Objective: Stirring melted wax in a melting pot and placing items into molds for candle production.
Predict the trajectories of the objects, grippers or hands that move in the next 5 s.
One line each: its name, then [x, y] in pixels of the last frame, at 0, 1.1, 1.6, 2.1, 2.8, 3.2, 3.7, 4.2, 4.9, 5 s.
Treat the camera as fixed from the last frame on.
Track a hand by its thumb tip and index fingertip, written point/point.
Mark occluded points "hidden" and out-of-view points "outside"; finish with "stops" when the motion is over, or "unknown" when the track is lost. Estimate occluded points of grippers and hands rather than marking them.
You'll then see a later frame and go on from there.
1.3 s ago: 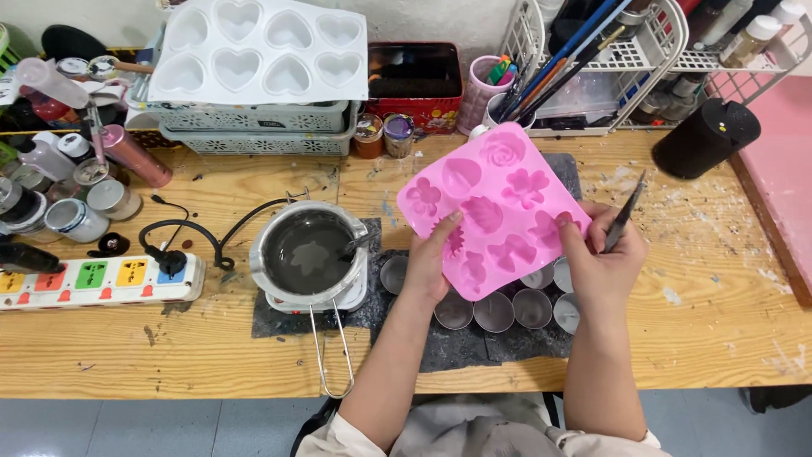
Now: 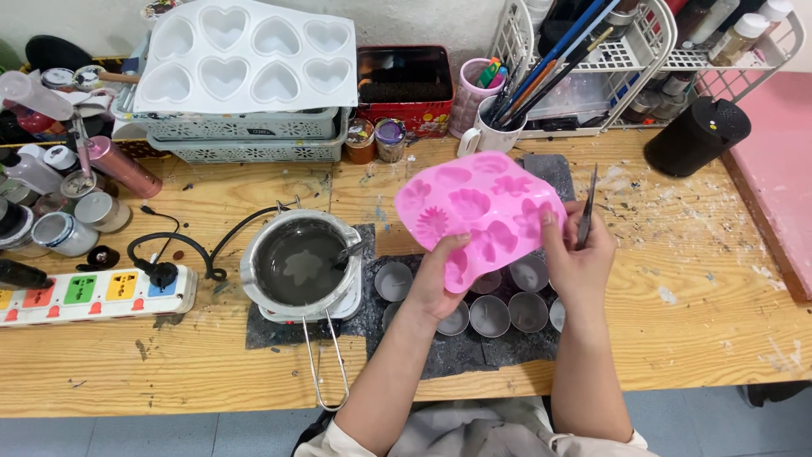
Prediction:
pink silicone flower mold: [480, 216] [468, 224] [466, 221] [462, 204] [469, 226] [466, 232] [471, 233] [472, 221] [472, 212] [472, 212]
metal tweezers: [587, 209] [532, 222] [530, 220] [370, 249] [340, 229] [336, 227] [335, 226] [309, 232] stops
left hand: [464, 237]/[477, 226] [471, 239]/[469, 223] [472, 239]/[471, 224] [462, 237]/[460, 223] [459, 232]/[453, 212] [458, 230]/[445, 199] [462, 231]/[453, 209] [462, 228]/[459, 219] stops
right hand: [547, 214]/[574, 242] [541, 237]/[552, 220] [541, 230]/[548, 219] [391, 256]/[384, 239] [349, 239]/[340, 226] [346, 235]/[334, 219] [345, 236]/[331, 223] [327, 240]/[312, 228] [316, 240]/[310, 229] [314, 241]/[312, 228]

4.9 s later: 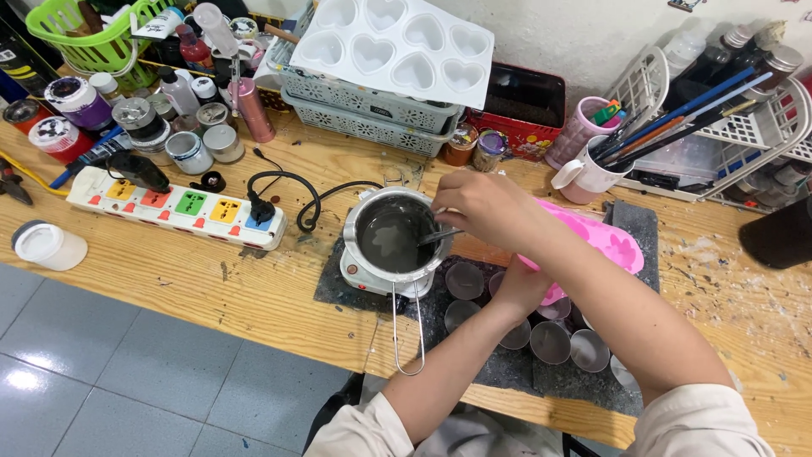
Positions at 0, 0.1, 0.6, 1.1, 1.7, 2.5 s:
pink silicone flower mold: [579, 245] [578, 245] [577, 259] [579, 246] [579, 246] [576, 263]
metal tweezers: [438, 213] [438, 217] [449, 208] [441, 214] [439, 217] [457, 214]
right hand: [442, 225]/[438, 215] [440, 226]/[440, 214] [450, 216]/[448, 204] [442, 222]/[443, 214] [442, 223]/[442, 213] [464, 221]/[460, 208]

